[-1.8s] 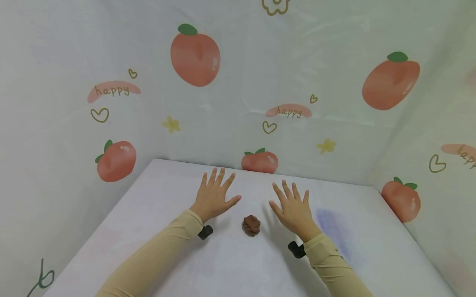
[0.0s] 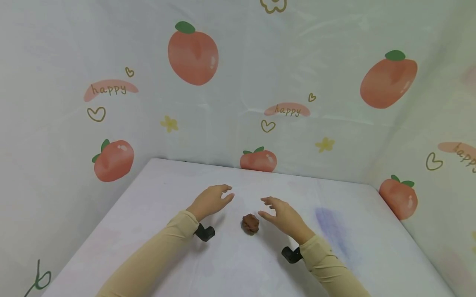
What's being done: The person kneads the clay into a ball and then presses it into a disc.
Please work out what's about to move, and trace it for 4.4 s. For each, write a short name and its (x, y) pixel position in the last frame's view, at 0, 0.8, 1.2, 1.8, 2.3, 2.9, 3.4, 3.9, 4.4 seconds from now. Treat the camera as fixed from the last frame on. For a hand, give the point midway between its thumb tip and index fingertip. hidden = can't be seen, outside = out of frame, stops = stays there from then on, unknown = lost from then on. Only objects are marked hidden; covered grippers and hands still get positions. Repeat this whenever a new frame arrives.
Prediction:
brown clay lump: (250, 224) (250, 224) (251, 223) (254, 217) (254, 202) (249, 204) (248, 201) (256, 207) (261, 210)
left hand: (230, 193) (238, 189) (238, 188) (237, 188) (245, 184) (248, 179) (242, 177) (252, 183) (256, 187)
right hand: (258, 208) (246, 224) (246, 225) (250, 219) (251, 204) (243, 206) (246, 195) (266, 178) (267, 183)

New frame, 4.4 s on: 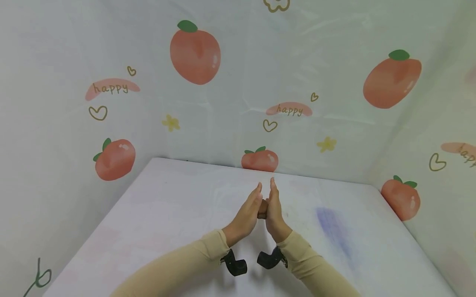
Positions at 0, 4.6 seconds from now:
brown clay lump: (263, 210) (254, 220)
left hand: (258, 187) (248, 193)
right hand: (269, 183) (258, 195)

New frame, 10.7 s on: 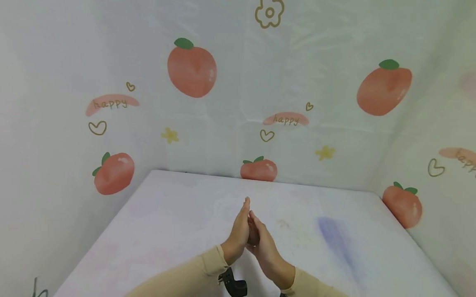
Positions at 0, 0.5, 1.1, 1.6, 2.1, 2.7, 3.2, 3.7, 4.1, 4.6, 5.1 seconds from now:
right hand: (252, 213) (254, 219) (253, 210) (260, 203) (256, 207) (257, 211) (254, 210) (254, 208) (258, 207) (259, 208) (263, 200)

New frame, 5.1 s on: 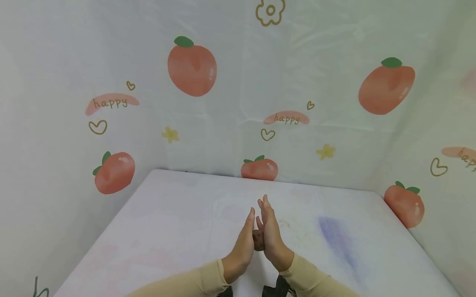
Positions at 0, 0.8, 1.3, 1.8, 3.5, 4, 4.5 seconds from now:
left hand: (250, 211) (252, 214) (246, 201) (251, 205) (251, 209) stops

